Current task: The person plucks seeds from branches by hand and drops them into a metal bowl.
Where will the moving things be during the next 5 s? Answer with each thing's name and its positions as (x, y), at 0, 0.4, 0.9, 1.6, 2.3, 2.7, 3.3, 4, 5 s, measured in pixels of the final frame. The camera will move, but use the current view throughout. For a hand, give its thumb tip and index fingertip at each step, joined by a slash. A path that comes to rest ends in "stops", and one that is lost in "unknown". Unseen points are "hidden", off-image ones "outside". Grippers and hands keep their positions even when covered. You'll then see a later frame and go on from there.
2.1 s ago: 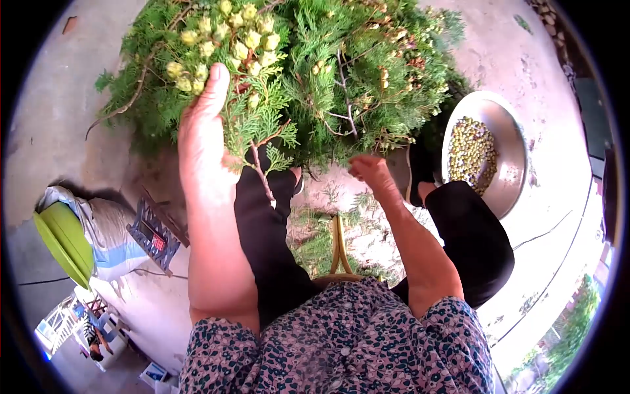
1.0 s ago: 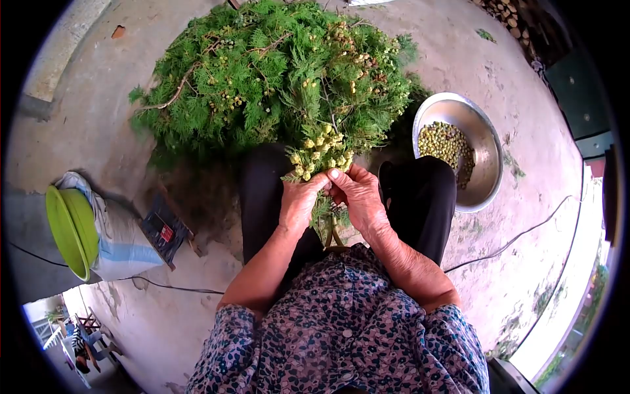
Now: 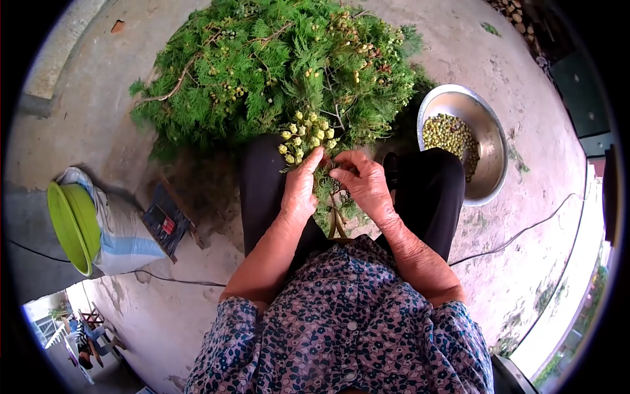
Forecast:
cypress sprig with yellow-green seed cones: (308, 143) (311, 143) (314, 144) (319, 142) (329, 147) (325, 146) (328, 151) (327, 153) (332, 153)
left hand: (319, 148)/(324, 154) (325, 151)/(325, 161) (322, 147)/(326, 160) (332, 152)/(331, 159) (340, 159)/(342, 161) (333, 156)/(339, 160) (336, 161)/(340, 163) (345, 167)/(341, 162) (346, 167)/(345, 166)
right hand: (335, 173)/(338, 161) (329, 179)/(328, 165) (336, 173)/(331, 174) (368, 146)/(360, 149) (354, 154)/(349, 162) (360, 149)/(349, 155) (370, 143)/(365, 150) (358, 145)/(356, 153) (421, 138)/(413, 144)

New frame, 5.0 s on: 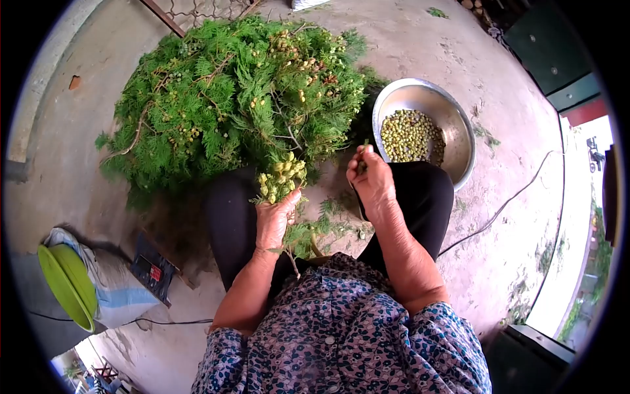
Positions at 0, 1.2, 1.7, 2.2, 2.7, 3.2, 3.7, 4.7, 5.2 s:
left hand: (298, 192)/(297, 191) (297, 190)/(299, 186) (297, 193)/(298, 198) (290, 188)/(288, 182) (297, 190)/(291, 180) (301, 197)/(296, 186) (302, 196)/(307, 192) (302, 191)/(305, 192) (293, 194)/(299, 195)
right hand: (371, 146)/(363, 153) (319, 175)/(320, 174) (328, 162)/(322, 172) (326, 171)/(311, 168) (308, 198)/(304, 164) (306, 188)/(305, 180) (308, 187)/(308, 188) (322, 178)/(320, 181) (354, 154)/(352, 154)

